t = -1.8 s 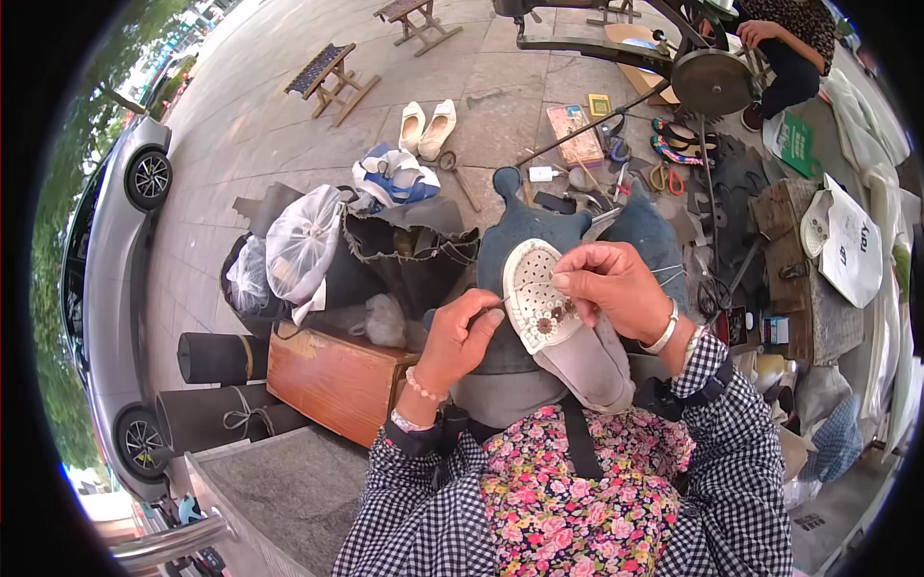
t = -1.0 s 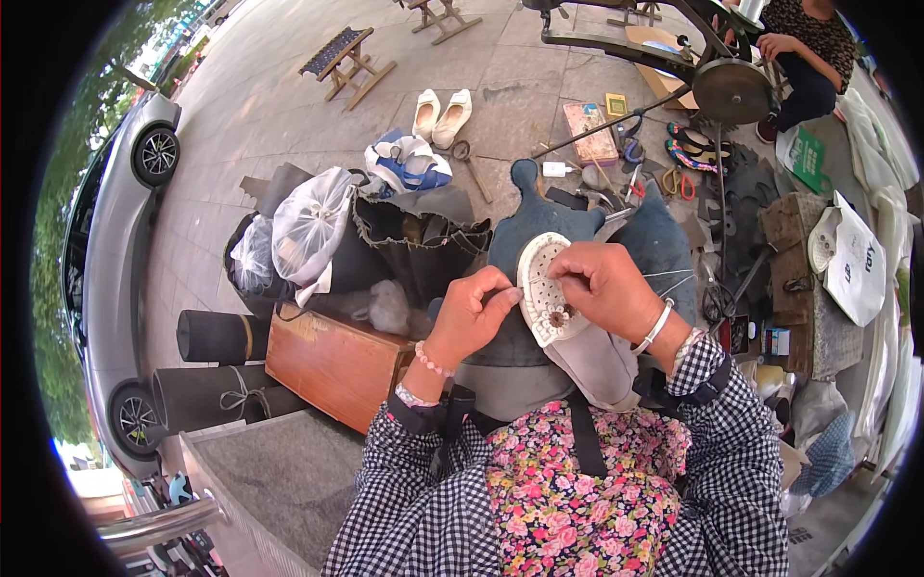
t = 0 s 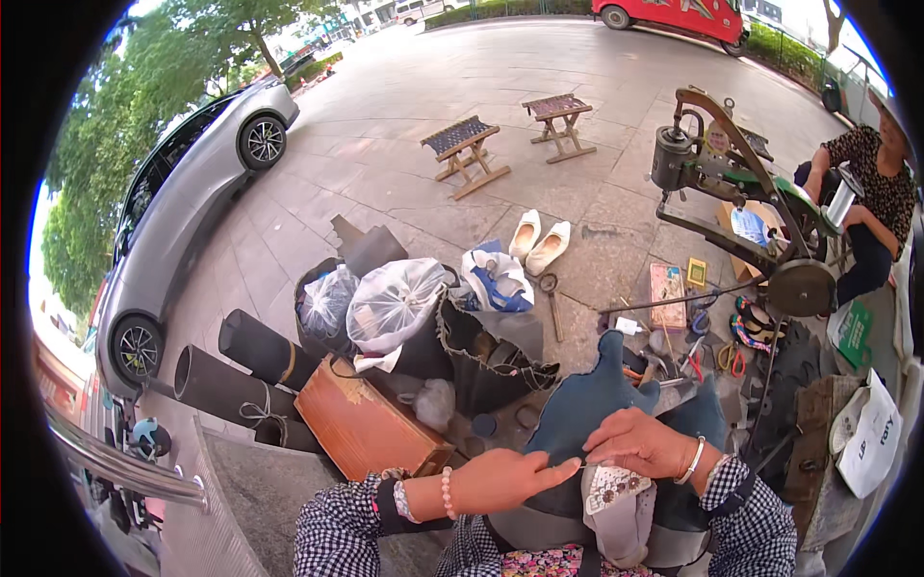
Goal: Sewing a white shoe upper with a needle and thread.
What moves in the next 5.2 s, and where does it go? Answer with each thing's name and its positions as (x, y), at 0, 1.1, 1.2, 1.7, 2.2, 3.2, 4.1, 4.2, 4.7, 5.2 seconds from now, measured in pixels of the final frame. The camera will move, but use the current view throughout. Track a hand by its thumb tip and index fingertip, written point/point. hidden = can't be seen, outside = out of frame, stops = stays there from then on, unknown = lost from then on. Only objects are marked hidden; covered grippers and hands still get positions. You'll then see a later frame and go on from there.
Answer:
white perforated loafer: (618, 505) (618, 482) (618, 487) (614, 482) (611, 481) (621, 488) (619, 479) stops
metal sewing awl with ring handle: (576, 464) (550, 435) (556, 433) (517, 431) (435, 438) (515, 475) (564, 449) (570, 448) (582, 451) (584, 452)
white sewing thread: hidden (572, 425) (575, 431) (561, 426) (517, 428) (715, 476) (666, 452) (710, 461) (700, 460) (702, 457)
left hand: (529, 484)/(580, 461) (567, 426)/(577, 437) (556, 417)/(575, 429) (515, 408)/(525, 428) (415, 410)/(443, 420) (513, 491)/(532, 433) (538, 471)/(558, 448) (539, 471)/(560, 449) (546, 475)/(568, 454) (543, 476)/(571, 453)
right hand: (606, 466)/(592, 460) (607, 427)/(586, 404) (609, 430)/(589, 405) (602, 424)/(585, 406) (600, 422)/(584, 412) (626, 464)/(620, 462) (685, 463)/(689, 444) (639, 462)/(641, 446) (625, 446)/(628, 443) (618, 455)/(622, 436)

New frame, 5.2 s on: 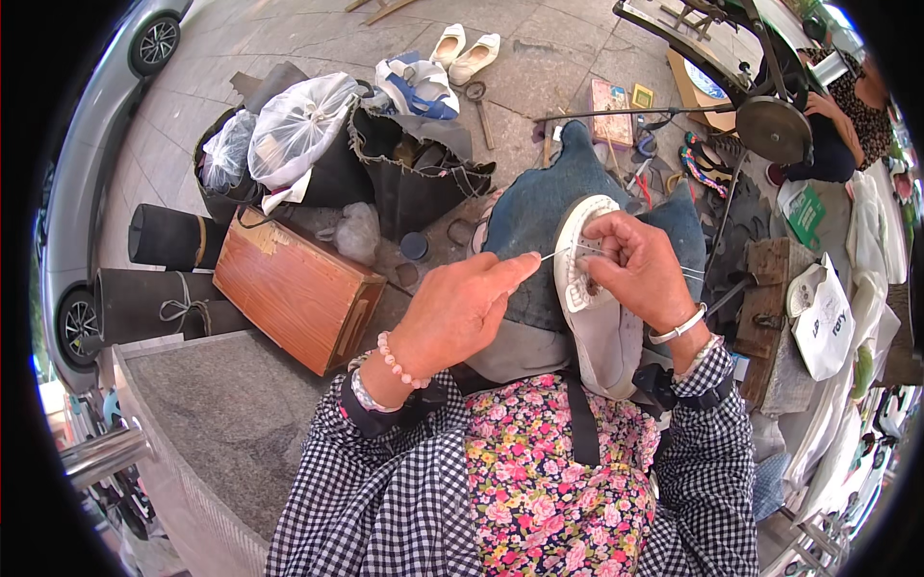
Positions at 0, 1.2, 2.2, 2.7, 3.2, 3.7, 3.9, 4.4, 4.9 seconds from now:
white perforated loafer: (595, 300) (584, 307) (581, 302) (573, 303) stops
left hand: (501, 292)/(532, 259) (532, 266)/(532, 249) (501, 267)/(536, 247) (497, 266)/(531, 250) (501, 266)/(529, 250) (502, 267)/(531, 251) (498, 270)/(527, 251) (494, 268)/(530, 252) (501, 271)/(530, 255)
right hand: (589, 263)/(591, 240) (574, 249)/(568, 240) (575, 265)/(576, 247) (568, 265)/(569, 250) (562, 268)/(562, 253) (558, 267)/(559, 254) (555, 264)/(556, 254) (553, 267)/(559, 252) (560, 267)/(566, 255)

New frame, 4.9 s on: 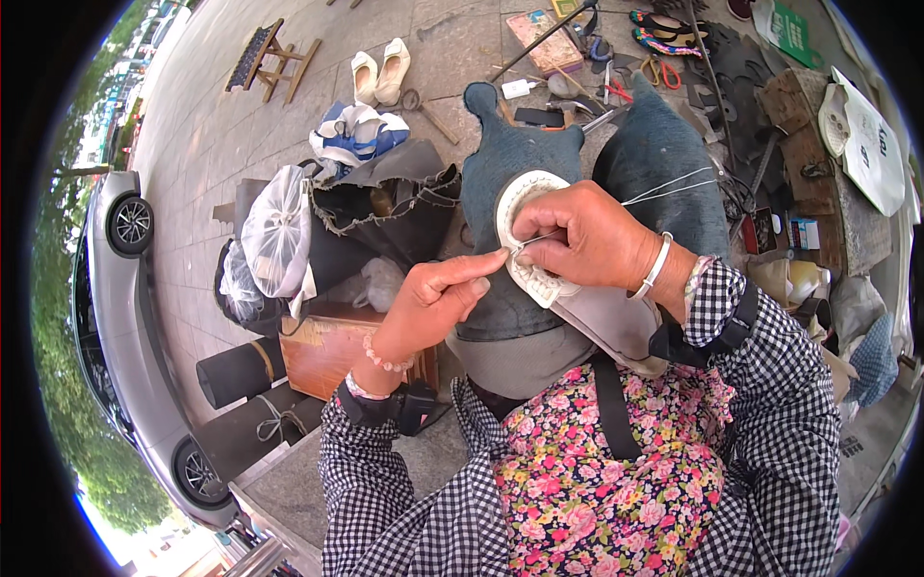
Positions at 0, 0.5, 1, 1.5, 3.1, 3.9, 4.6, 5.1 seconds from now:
white perforated loafer: (572, 283) (566, 275) (563, 239) (559, 235) (561, 296) (581, 270) (566, 274) (582, 278)
white sewing thread: (667, 188) (670, 188) (658, 192) (659, 193) (596, 297) (682, 195) (533, 234) (519, 252)
left hand: (482, 288)/(502, 257) (483, 286)/(500, 251) (484, 283)/(502, 252) (473, 287)/(499, 250) (492, 258)/(490, 251) (496, 254)/(494, 248) (492, 249)/(471, 265) (484, 288)/(497, 252)
right hand: (533, 256)/(533, 241) (539, 262)/(547, 246) (528, 298)/(538, 266) (527, 289)/(535, 267) (618, 288)/(609, 285) (549, 230)/(547, 227) (549, 217)/(544, 207) (525, 198)/(512, 182)

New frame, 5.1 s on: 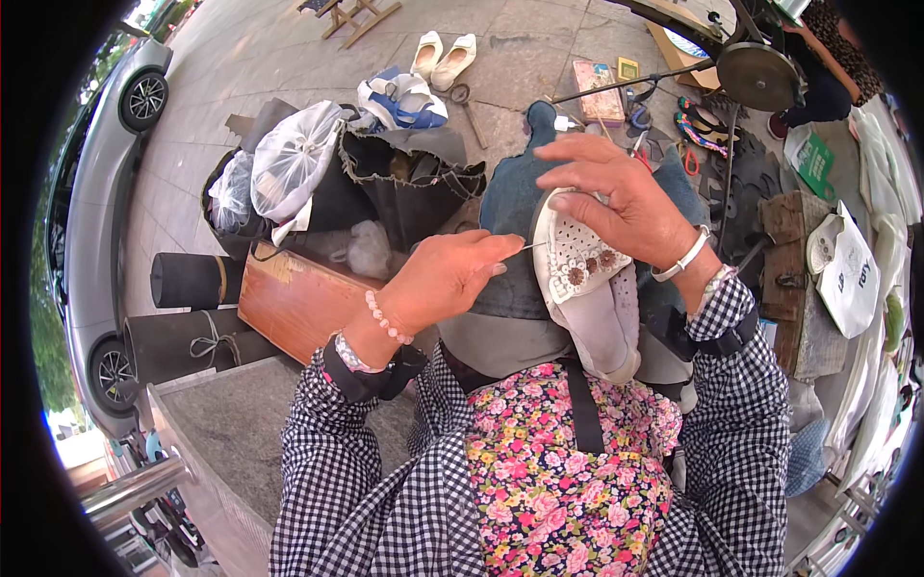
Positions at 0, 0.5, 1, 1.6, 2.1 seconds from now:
metal sewing awl with ring handle: (528, 247) (503, 263) (438, 331) (488, 235) (464, 252)
white sewing thread: (536, 248) (518, 259) (500, 294) (501, 219) (509, 249)
left hand: (492, 269)/(516, 242) (458, 291)/(501, 249) (429, 342)/(454, 332) (477, 215)/(500, 223) (451, 231)/(476, 240)
right hand: (565, 203)/(559, 186) (550, 243)/(534, 242) (565, 252)/(553, 246) (564, 237)/(529, 224) (562, 240)/(531, 233)

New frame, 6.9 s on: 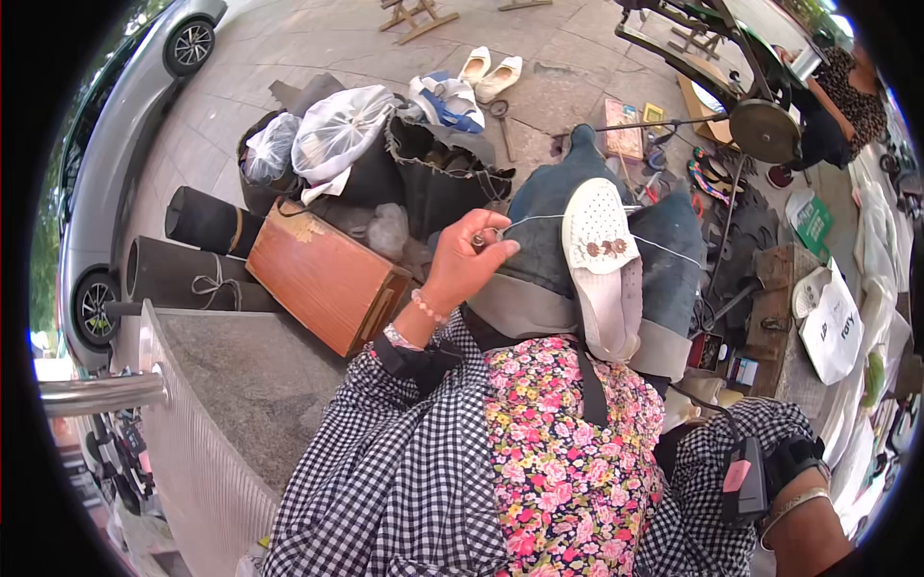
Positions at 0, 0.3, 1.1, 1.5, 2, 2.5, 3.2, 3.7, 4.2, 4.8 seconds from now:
white perforated loafer: (602, 267) (602, 267) (602, 267) (602, 267) (602, 267) (602, 267) (602, 267) (613, 278) (595, 285) (590, 283)
metal sewing awl with ring handle: (488, 235) (532, 224) (411, 332) (459, 233) (483, 201) (515, 233) (559, 228) (562, 230) (553, 231) (537, 263)
white sewing thread: (541, 218) (667, 252) (510, 339) (708, 251) (690, 247) stops
left hand: (517, 250)/(513, 227) (545, 239)/(545, 223) (456, 391)/(472, 368) (466, 256)/(469, 216) (477, 222)/(494, 191) (510, 247)/(523, 226) (538, 245)/(558, 220) (540, 246)/(561, 222) (534, 248)/(551, 223) (525, 284)/(545, 249)

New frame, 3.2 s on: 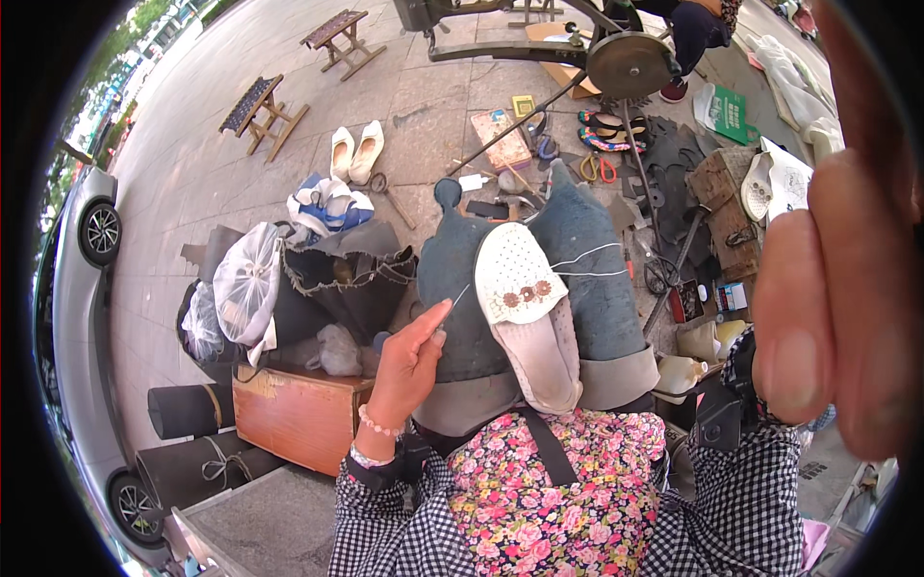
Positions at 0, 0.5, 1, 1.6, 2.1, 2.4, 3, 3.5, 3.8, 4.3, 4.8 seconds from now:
white perforated loafer: (527, 314) (526, 325) (515, 337) stops
metal sewing awl with ring handle: (448, 312) (452, 311) (442, 321) (443, 360) (443, 359) (446, 357) (444, 358) (447, 357) (446, 353) (451, 350) (468, 387)
left hand: (437, 339)/(443, 306) (441, 338)/(447, 305) (434, 347)/(436, 315) (443, 384)/(443, 344) (442, 382)/(444, 341) (444, 375)/(446, 337) (443, 380)/(444, 343) (445, 376)/(447, 342) (444, 374)/(451, 353) (446, 363)/(456, 345) (467, 404)/(476, 374)
right hand: (890, 292)/(786, 28) (498, 275)/(509, 266) (476, 313)/(486, 311) (483, 297)/(482, 288) (480, 295)/(481, 288) (479, 296)/(480, 290) (476, 296)/(475, 292) (475, 298)/(476, 295) (472, 303)/(477, 299) stops

